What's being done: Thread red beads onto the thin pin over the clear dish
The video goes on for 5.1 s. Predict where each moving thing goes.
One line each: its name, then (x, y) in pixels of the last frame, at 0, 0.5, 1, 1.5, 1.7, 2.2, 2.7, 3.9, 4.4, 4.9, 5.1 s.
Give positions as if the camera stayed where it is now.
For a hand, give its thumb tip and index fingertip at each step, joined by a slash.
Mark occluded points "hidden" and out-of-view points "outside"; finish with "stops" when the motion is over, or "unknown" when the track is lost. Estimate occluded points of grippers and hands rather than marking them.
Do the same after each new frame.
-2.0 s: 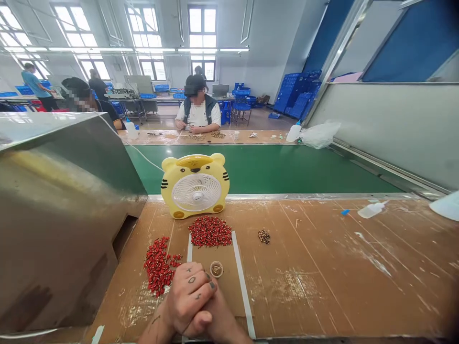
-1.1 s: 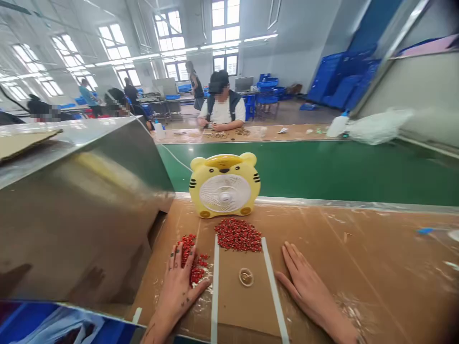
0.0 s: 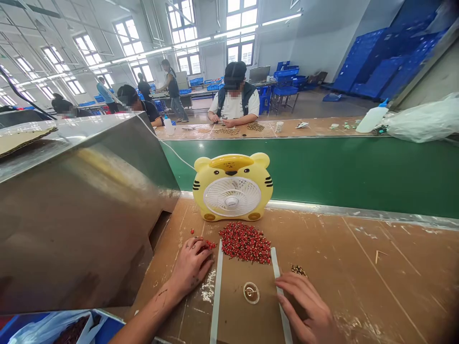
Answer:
thin wooden pin: (251, 292) (251, 292) (253, 292) (253, 294) (253, 293) (252, 274) (253, 274) (253, 294) stops
red bead: hidden hidden (229, 254) (236, 267) (237, 269) (240, 272) (240, 272) (238, 270) (237, 266) (233, 261) (233, 262)
small brass cap: hidden hidden hidden hidden hidden hidden hidden hidden (288, 260) (236, 260) (235, 262)
left hand: (209, 257)/(213, 255) (214, 245)/(218, 251) (223, 256)/(231, 260) (236, 269)/(234, 265) (238, 271)/(236, 267) (241, 275)/(240, 272) (241, 274)/(241, 271) (240, 273)/(239, 270) (239, 270)/(236, 266) (234, 264)/(234, 264) (233, 265)/(234, 264)
right hand: (283, 296)/(276, 289) (270, 279)/(265, 282) (257, 289)/(255, 295) (258, 287)/(258, 296) (258, 288)/(259, 297) (262, 270)/(261, 278) (264, 270)/(265, 280) (296, 261)/(297, 271) (289, 261)/(286, 265) (240, 263)/(237, 266) (236, 264)/(233, 265)

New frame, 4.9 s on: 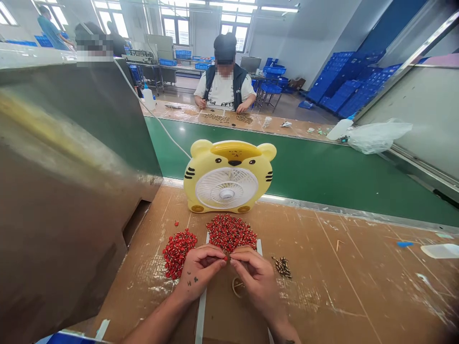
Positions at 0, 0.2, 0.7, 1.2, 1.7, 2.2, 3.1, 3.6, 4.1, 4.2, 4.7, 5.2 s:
thin wooden pin: (238, 285) (238, 285) (238, 285) (238, 285) (238, 285) (238, 286) (239, 286) (239, 289) (242, 265) (241, 265) (244, 286) (240, 286)
red bead: hidden hidden hidden hidden hidden (216, 250) (229, 260) (230, 261) (232, 265) stops
left hand: (226, 262)/(227, 261) (226, 262)/(226, 261) (224, 264)/(224, 266) (209, 251)/(214, 249) (193, 253)/(196, 261) (215, 249)/(216, 254) (229, 260)/(229, 257) (230, 264)/(232, 261) (233, 269)/(233, 266) stops
right hand: (234, 260)/(230, 263) (229, 261)/(225, 262) (228, 261)/(224, 265) (254, 241)/(250, 244) (256, 268)/(252, 268) (242, 284)/(243, 291) (245, 281)/(247, 291) (247, 282)/(248, 293) (253, 261)/(251, 269) (252, 261)/(250, 269) (251, 282)/(257, 291) (278, 256)/(274, 262)

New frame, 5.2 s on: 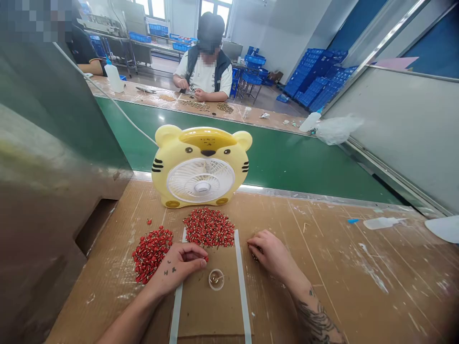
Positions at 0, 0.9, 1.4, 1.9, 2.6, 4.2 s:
left hand: (207, 264)/(207, 260) (207, 263)/(210, 259) (206, 261)/(210, 258) (206, 260)/(210, 258) (209, 264)/(213, 254) (172, 265)/(174, 274)
right hand: (253, 243)/(249, 249) (212, 261)/(207, 265) (212, 260)/(207, 264) (211, 259)/(206, 261) (215, 259)/(213, 263) (220, 280)/(218, 285)

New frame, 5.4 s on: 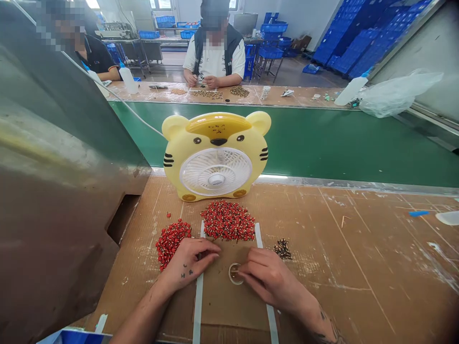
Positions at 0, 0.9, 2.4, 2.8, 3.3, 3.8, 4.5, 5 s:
thin wooden pin: (236, 271) (239, 271) (231, 255) (235, 270) (237, 277) (233, 256) (240, 272) (236, 273)
right hand: (243, 268)/(243, 278) (248, 267)/(251, 278) (244, 250)/(247, 262) (243, 268)/(245, 280) (244, 270)/(249, 283) (243, 255)/(244, 263) (247, 269)/(252, 278) (282, 243)/(276, 246)

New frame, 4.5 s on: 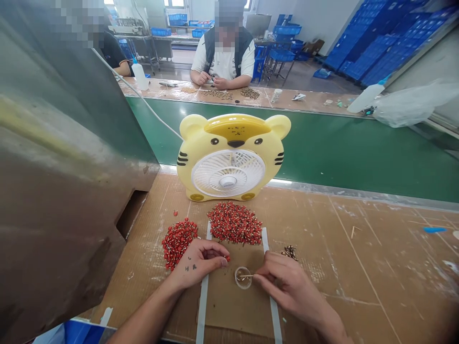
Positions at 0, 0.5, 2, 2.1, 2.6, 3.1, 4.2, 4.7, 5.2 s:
red bead: (228, 259) (227, 258) (226, 258) (227, 258) (228, 260) (236, 254) hidden hidden hidden
red bead: hidden hidden hidden hidden hidden hidden (190, 223) (232, 260) (226, 254)
small brass cap: hidden hidden (229, 258) (229, 258) (229, 260) (238, 254) hidden hidden hidden
left hand: (228, 262)/(229, 258) (229, 262)/(228, 258) (225, 262)/(229, 261) (226, 262)/(230, 261) (226, 261)/(228, 262) (228, 262)/(231, 240) (188, 224)/(192, 225) (233, 263)/(235, 256) (230, 259)/(227, 254)
right hand: (256, 274)/(260, 284) (291, 249)/(284, 252) (231, 262)/(228, 265) (231, 261)/(227, 264) (233, 261)/(232, 267) (246, 255)/(245, 254) (254, 277)/(252, 280) (253, 273)/(249, 281) (253, 271)/(252, 282)

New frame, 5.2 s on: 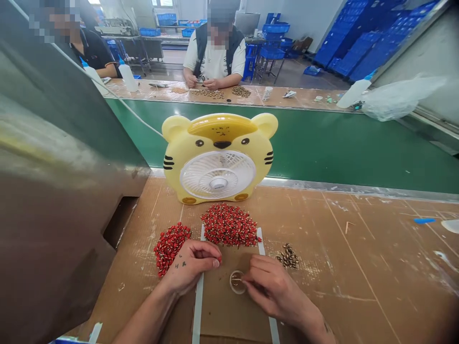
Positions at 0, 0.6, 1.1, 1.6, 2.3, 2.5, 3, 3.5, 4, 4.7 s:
thin wooden pin: (238, 279) (238, 260) (235, 257) (235, 279) stops
small brass cap: hidden hidden hidden hidden hidden (280, 252) (229, 257) (226, 254) (217, 257) (220, 256)
right hand: (247, 276)/(247, 287) (253, 260)/(253, 271) (246, 258)/(246, 268) (257, 277)/(259, 281) (286, 251)/(283, 261) (284, 253)/(279, 256) (232, 258)/(232, 260) (228, 258)/(227, 256) (220, 258)/(219, 261) (222, 258)/(219, 260)

